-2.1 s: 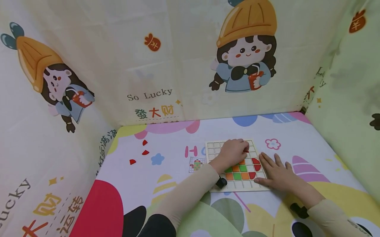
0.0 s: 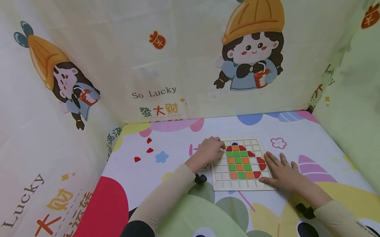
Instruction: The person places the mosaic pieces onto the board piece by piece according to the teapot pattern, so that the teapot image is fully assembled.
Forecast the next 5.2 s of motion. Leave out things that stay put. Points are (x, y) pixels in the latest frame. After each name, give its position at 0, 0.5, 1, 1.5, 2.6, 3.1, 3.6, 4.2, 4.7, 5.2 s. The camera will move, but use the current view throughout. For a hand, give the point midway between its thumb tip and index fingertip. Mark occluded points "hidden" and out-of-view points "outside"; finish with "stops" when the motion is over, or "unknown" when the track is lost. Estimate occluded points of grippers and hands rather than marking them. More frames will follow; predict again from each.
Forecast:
red quarter-circle mosaic piece: (137, 159) (137, 159) (137, 159) (137, 159) (138, 162) (139, 162) (139, 163) (170, 166) (186, 170) (210, 172)
left hand: (225, 152) (192, 150) (146, 156) (131, 166) (140, 166) (136, 164) (137, 164) (167, 167) (184, 173) (209, 173)

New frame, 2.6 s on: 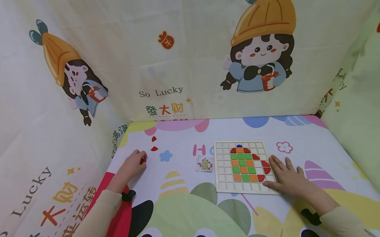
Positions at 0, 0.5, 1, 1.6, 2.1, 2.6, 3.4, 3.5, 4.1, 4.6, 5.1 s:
red quarter-circle mosaic piece: (143, 160) (144, 160) (144, 161) (174, 165) (190, 171) (214, 174) (230, 176) (230, 176) (232, 177) (234, 177) (236, 177)
left hand: (144, 164) (141, 161) (142, 161) (171, 166) (188, 173) (213, 174) (228, 176) (230, 176) (236, 180) (235, 181) (238, 179)

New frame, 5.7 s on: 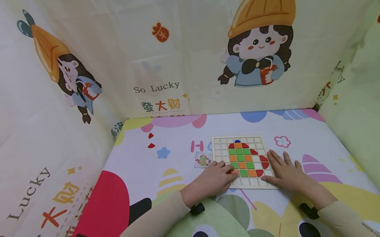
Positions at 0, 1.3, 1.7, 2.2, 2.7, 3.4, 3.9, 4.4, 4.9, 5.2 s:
red quarter-circle mosaic piece: (236, 172) (228, 172) stops
red quarter-circle mosaic piece: (151, 145) (151, 145) (151, 145) (156, 144) (158, 144) (175, 146) (191, 150) (201, 157) (216, 157) (220, 158)
left hand: (236, 180) (150, 147) (151, 150) (154, 146) (157, 144) (173, 144) (189, 149) (200, 155) (215, 155) (220, 156)

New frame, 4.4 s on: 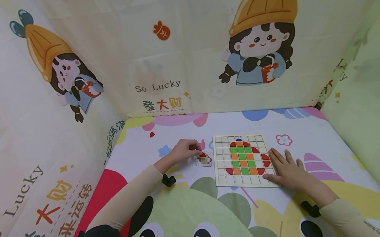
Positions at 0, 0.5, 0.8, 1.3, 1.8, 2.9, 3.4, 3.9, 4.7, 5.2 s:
red quarter-circle mosaic piece: (202, 155) (218, 156) (222, 157) (228, 163) stops
left hand: (201, 153) (217, 153) (222, 155) (229, 161) (231, 165) (204, 151) (171, 140) (158, 138) (151, 141) (155, 140)

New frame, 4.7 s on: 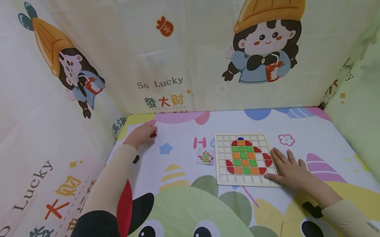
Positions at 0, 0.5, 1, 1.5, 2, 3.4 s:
red quarter-circle mosaic piece: (154, 135) (159, 135) (163, 137) (176, 140) (190, 145) (216, 159)
left hand: (153, 139) (157, 137) (162, 137) (175, 140) (191, 143) (217, 158)

